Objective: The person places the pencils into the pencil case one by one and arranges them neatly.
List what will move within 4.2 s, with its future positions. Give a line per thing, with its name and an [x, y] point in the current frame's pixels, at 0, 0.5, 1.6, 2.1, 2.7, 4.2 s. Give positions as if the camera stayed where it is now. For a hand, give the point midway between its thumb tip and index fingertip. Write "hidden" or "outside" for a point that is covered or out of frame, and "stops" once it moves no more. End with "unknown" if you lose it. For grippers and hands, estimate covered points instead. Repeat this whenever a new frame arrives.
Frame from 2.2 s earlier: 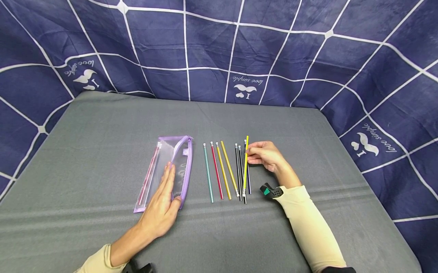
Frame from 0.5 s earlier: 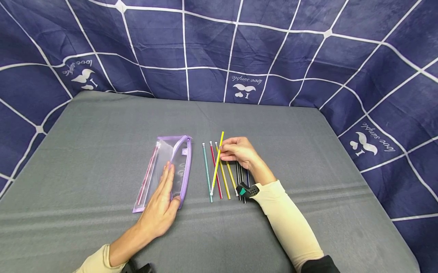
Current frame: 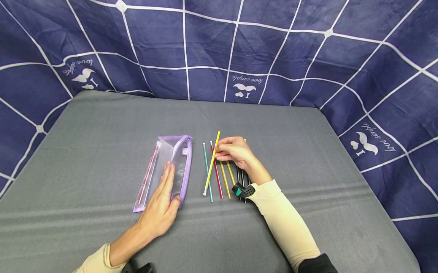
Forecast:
yellow pencil: [212, 163] [205, 163] [186, 167] [172, 170] [154, 174] [154, 174]
right hand: [213, 148] [207, 148] [187, 154] [178, 157] [180, 156] [199, 154]

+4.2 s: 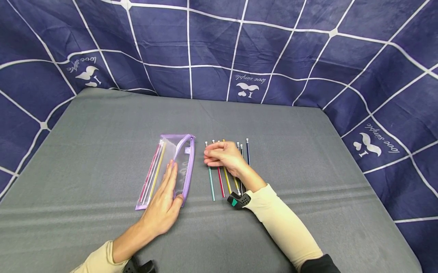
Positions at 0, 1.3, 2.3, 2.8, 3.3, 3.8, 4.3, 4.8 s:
right hand: [201, 153] [224, 150] [244, 144] [248, 147] [248, 151] stops

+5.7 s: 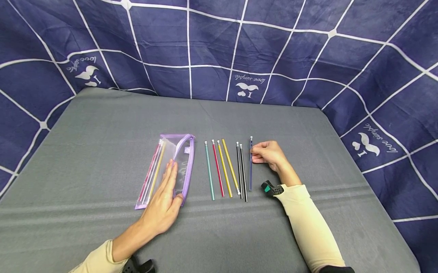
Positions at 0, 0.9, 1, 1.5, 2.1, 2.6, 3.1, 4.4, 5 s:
dark blue pencil: [250, 163] [239, 163] [238, 163] [229, 163] [221, 162] [214, 162] [207, 163] [191, 163] [172, 165]
right hand: [250, 152] [239, 150] [237, 151] [230, 150] [221, 150] [214, 150] [207, 151] [193, 153] [179, 160]

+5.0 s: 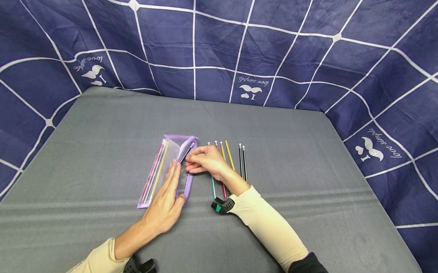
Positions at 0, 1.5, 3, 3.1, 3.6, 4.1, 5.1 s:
right hand: [183, 160] [191, 157] [220, 153] [222, 153] [232, 152] [240, 152] [243, 161]

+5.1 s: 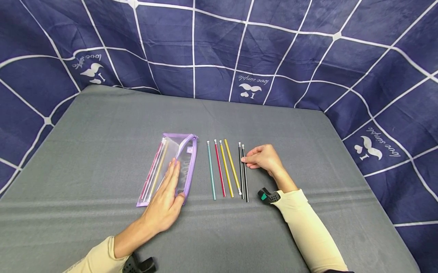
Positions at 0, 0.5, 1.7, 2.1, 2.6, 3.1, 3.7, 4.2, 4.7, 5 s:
black pencil: [245, 173] [247, 173] [251, 172] [250, 169] [249, 168] [245, 166] [235, 163] [224, 161] [218, 161] [211, 161]
right hand: [242, 160] [243, 161] [249, 159] [250, 156] [249, 154] [245, 152] [236, 149] [225, 147] [219, 147] [213, 147]

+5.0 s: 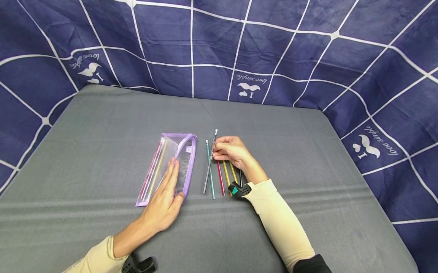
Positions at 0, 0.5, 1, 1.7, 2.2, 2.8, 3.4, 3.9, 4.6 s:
black pencil: [210, 161] [203, 160] [193, 163] [176, 165] hidden hidden hidden hidden hidden
right hand: [212, 147] [206, 147] [196, 151] [181, 156] [180, 154] [184, 155] [190, 154] [198, 153] [210, 150]

